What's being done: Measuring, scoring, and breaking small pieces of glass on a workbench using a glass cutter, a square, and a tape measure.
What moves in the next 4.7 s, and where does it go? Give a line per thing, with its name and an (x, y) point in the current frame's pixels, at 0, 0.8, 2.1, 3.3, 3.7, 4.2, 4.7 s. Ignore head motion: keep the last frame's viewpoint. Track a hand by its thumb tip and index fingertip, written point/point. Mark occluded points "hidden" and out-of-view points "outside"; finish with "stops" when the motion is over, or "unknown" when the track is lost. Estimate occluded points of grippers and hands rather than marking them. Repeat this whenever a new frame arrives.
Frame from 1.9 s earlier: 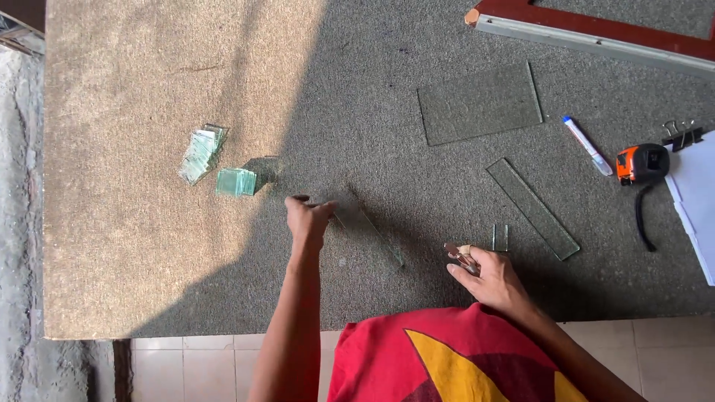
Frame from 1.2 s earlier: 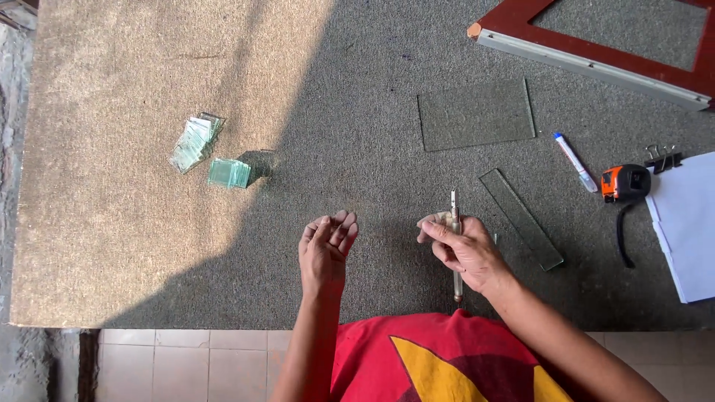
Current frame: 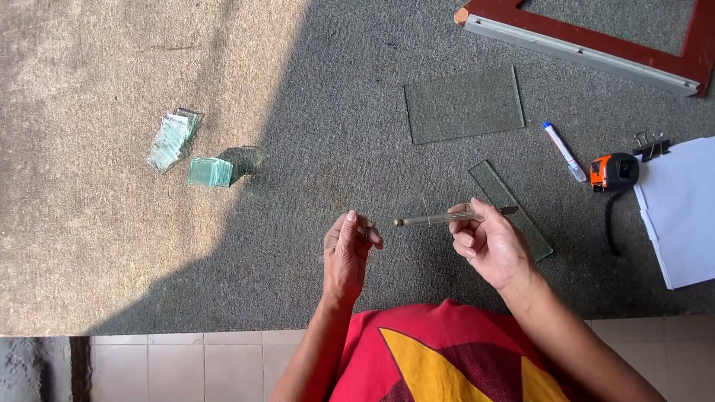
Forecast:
metal glass cutter: (456, 217) (453, 218) (450, 245) (436, 220) (433, 219) (434, 219) (436, 240)
narrow glass strip: (389, 227) (386, 218) (385, 224) (379, 219) (378, 219) (361, 215) (390, 220)
left hand: (353, 213)/(364, 232) (352, 211)/(368, 225) (363, 209)/(381, 228) (352, 210)/(361, 240) (351, 210)/(358, 241) (352, 209)/(359, 240) (374, 212)/(386, 242)
right hand: (474, 201)/(451, 208) (471, 202)/(449, 211) (433, 207)/(423, 228) (451, 202)/(430, 212) (447, 203)/(425, 212) (450, 199)/(425, 214) (398, 209)/(399, 226)

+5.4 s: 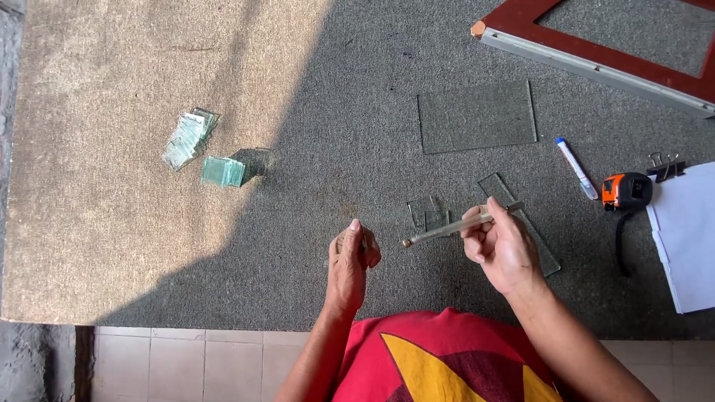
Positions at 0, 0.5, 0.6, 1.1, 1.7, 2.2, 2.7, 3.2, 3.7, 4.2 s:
metal glass cutter: (461, 226) (455, 225) (454, 225) (455, 224) (441, 232) (433, 223) (435, 226) (435, 226) (449, 229) (546, 235)
left hand: (357, 221)/(372, 251) (357, 222)/(372, 250) (357, 222)/(371, 250) (357, 221)/(371, 250) (372, 224)/(384, 248) (357, 221)/(372, 248) (361, 219)/(373, 247) (362, 219)/(375, 250) (363, 222)/(371, 249) (409, 224)/(394, 183)
right hand: (490, 201)/(466, 216) (480, 209)/(459, 218) (479, 210)/(458, 218) (480, 206)/(458, 217) (453, 198)/(434, 214) (460, 205)/(439, 214) (461, 207)/(440, 215) (461, 208)/(441, 216) (480, 207)/(459, 219) (531, 237)/(540, 236)

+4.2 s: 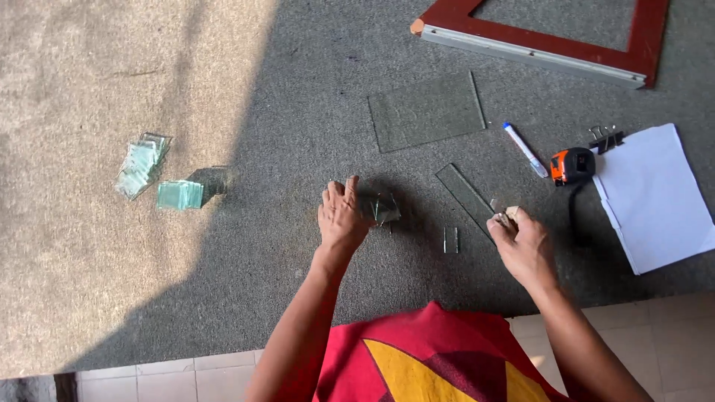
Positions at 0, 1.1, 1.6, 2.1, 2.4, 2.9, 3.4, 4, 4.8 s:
metal glass cutter: (503, 219) (534, 194) stops
bunch of small glass squares: (380, 208) (348, 236) (308, 275) (282, 294) (278, 292) (298, 294) (295, 316) (151, 220) (210, 248)
small glass offcut: (451, 240) (451, 240) (451, 240) (451, 240) (451, 240) (451, 240) (451, 240) (406, 245) hidden
left hand: (374, 225)/(354, 186) (351, 243)/(340, 230) (313, 258)/(312, 249) (286, 255)/(304, 252) (285, 254)/(307, 244) (294, 260)/(316, 250) (320, 309)/(309, 288) (174, 222)/(154, 205) (203, 225)/(220, 221)
right hand: (490, 222)/(499, 220) (392, 239)/(391, 212) (357, 235)/(353, 212) (345, 238)/(350, 213) (319, 280)/(315, 250) (317, 302)/(310, 271) (396, 267)/(404, 245) (400, 254)/(403, 234) (335, 287)/(329, 261)

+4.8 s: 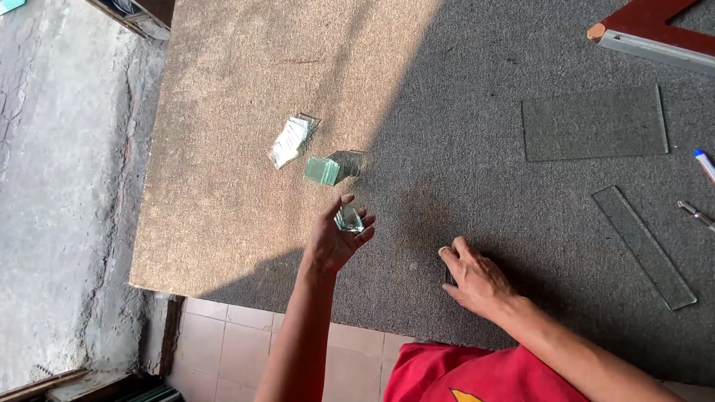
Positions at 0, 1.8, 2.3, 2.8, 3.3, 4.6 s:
metal glass cutter: (699, 216) (699, 216) (699, 216) (699, 216) (687, 244) (631, 239)
narrow glass strip: (643, 247) (643, 247) (633, 236) (622, 276) (567, 242) (577, 237)
bunch of small glass squares: (350, 219) (326, 170) stops
left hand: (340, 198)/(352, 198) (486, 240)/(481, 227) (616, 306)/(598, 305) (569, 251)/(581, 258) (532, 248)/(526, 239) (528, 234)/(530, 237)
right hand: (447, 286)/(444, 259) outside (636, 285)/(650, 276) (699, 248)/(713, 232) (691, 249)/(699, 231) (652, 229)/(629, 231)

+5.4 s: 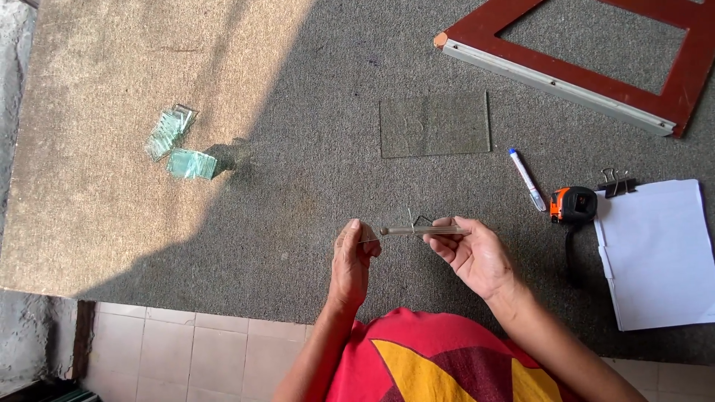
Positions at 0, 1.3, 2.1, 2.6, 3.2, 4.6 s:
metal glass cutter: (433, 230) (440, 261) (455, 231) (452, 232) (421, 240) (373, 259)
narrow glass strip: (384, 226) (394, 230) (368, 241) (369, 242) (347, 250) (318, 262)
left hand: (353, 223)/(364, 242) (379, 223)/(390, 244) (346, 231)/(364, 251) (346, 232)/(365, 253) (326, 243)/(343, 264) (300, 251)/(314, 276)
right hand: (458, 218)/(437, 223) (438, 209)/(422, 223) (491, 208)/(465, 221) (487, 213)/(462, 222) (459, 219)/(437, 229) (414, 242)/(393, 249)

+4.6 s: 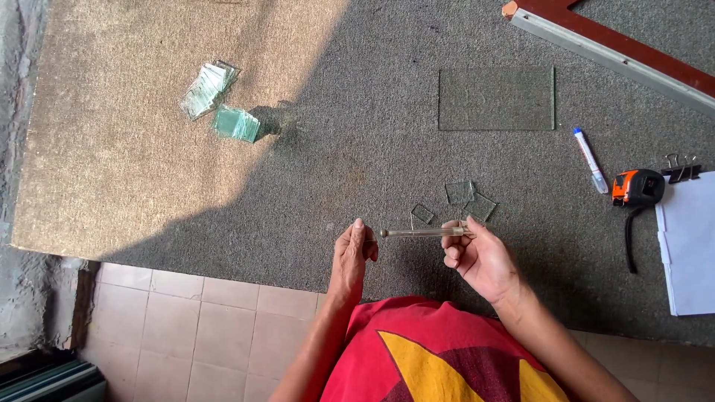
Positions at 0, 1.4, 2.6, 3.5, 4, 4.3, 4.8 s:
metal glass cutter: (430, 232) (512, 268) (532, 212) (532, 212) hidden hidden hidden
bunch of small glass squares: (469, 199) (469, 199) (458, 194) (398, 229) (417, 235) (429, 239) (450, 247)
bunch of small glass squares: hidden (401, 226) (388, 219) (360, 241) (358, 234) (357, 229) (356, 221)
left hand: (361, 219)/(374, 245) (396, 238)/(391, 231) (395, 240)/(393, 211) (371, 232)/(369, 225) unknown
right hand: (469, 218)/(445, 224) (542, 222)/(515, 240) (456, 208)/(466, 191) (400, 239)/(403, 217) unknown

